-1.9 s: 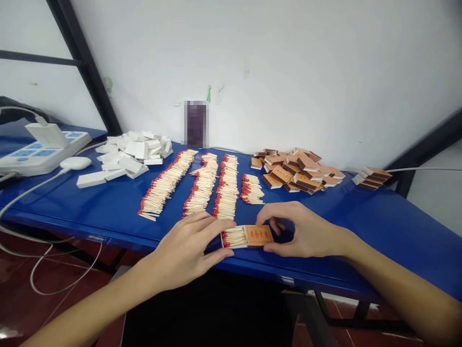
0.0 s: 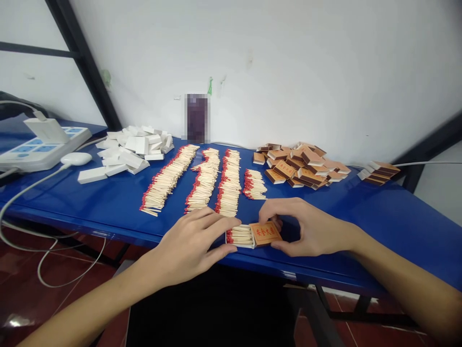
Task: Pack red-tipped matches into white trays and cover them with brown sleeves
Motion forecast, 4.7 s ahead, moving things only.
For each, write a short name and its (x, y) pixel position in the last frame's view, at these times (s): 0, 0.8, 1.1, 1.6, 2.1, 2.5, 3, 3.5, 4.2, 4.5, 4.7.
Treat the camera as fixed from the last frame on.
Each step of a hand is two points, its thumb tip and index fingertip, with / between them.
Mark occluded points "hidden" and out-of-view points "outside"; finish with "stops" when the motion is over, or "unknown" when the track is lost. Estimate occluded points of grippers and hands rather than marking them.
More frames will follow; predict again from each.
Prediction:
brown sleeve with red lettering: (266, 233) (264, 235) (264, 235) (256, 237) (247, 239) (245, 241) (250, 237) outside (396, 156) (402, 155) (402, 155)
left hand: (235, 248)/(239, 226) (235, 245)/(234, 224) (234, 246)/(233, 224) (236, 251)/(238, 227) (242, 264)/(224, 240) (244, 267)/(220, 253) (237, 271)/(233, 250) (230, 272)/(238, 241) (233, 265)/(238, 241) (224, 261)/(232, 239) unknown
right hand: (274, 243)/(267, 230) (271, 248)/(265, 233) (268, 250)/(264, 234) (262, 252)/(257, 234) (251, 254)/(247, 238) (248, 256)/(243, 242) (254, 249)/(244, 234) (406, 135)/(402, 117) (370, 159)/(371, 154) (388, 159)/(374, 151) (381, 155)/(364, 141)

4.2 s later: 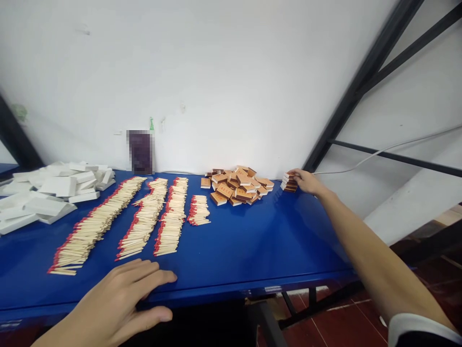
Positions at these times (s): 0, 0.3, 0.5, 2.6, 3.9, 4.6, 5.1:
empty white tray: hidden hidden hidden outside (203, 267) stops
left hand: (168, 312)/(176, 281) (157, 311)/(171, 279) unknown
right hand: (286, 177)/(286, 173) (294, 176)/(286, 171) (286, 175)/(275, 166) (218, 223)/(211, 225) (207, 224)/(204, 229) (207, 226)/(204, 231) (206, 229)/(204, 235)

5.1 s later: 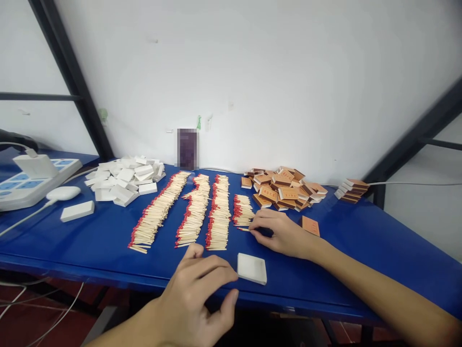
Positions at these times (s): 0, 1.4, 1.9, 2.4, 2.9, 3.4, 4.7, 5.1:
right hand: (254, 230)/(252, 235) (254, 229)/(247, 228) (254, 230)/(249, 233) (254, 228)/(246, 231) (255, 229)/(248, 231) (253, 234)/(242, 230) (253, 233)/(239, 226) (253, 234)/(239, 228)

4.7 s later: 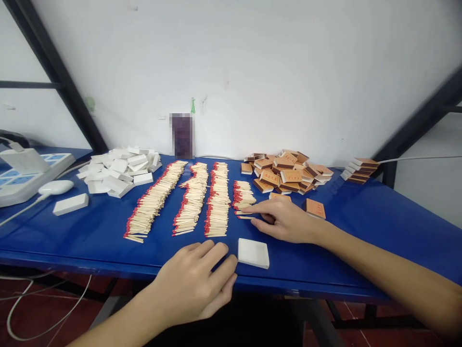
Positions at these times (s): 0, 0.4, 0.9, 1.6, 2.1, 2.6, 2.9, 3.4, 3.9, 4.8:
right hand: (252, 219)/(238, 212) (253, 219)/(238, 214) (252, 219)/(241, 216) (253, 218)/(243, 218) (252, 218)/(245, 219) (251, 218)/(243, 219) (247, 217)/(245, 220) (246, 220)/(247, 224) (250, 208)/(247, 214) (254, 211)/(245, 213)

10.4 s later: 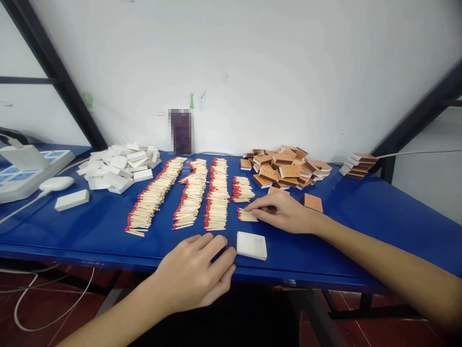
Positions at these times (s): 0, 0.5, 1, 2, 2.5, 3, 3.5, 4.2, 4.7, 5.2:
small bunch of red-tipped matches: (247, 215) (246, 215) (246, 214) (246, 214) (251, 211) (249, 210) stops
left hand: (229, 263)/(233, 256) (229, 263)/(233, 256) (229, 264)/(233, 257) (229, 263)/(235, 257) (249, 205)/(240, 207) (244, 210)/(239, 210) (241, 213)/(240, 215) (239, 209)/(241, 213) stops
right hand: (251, 212)/(246, 216) (246, 217)/(244, 213) (246, 220)/(244, 217) (245, 215)/(245, 217) (246, 215)/(243, 216) (246, 214)/(243, 216) stops

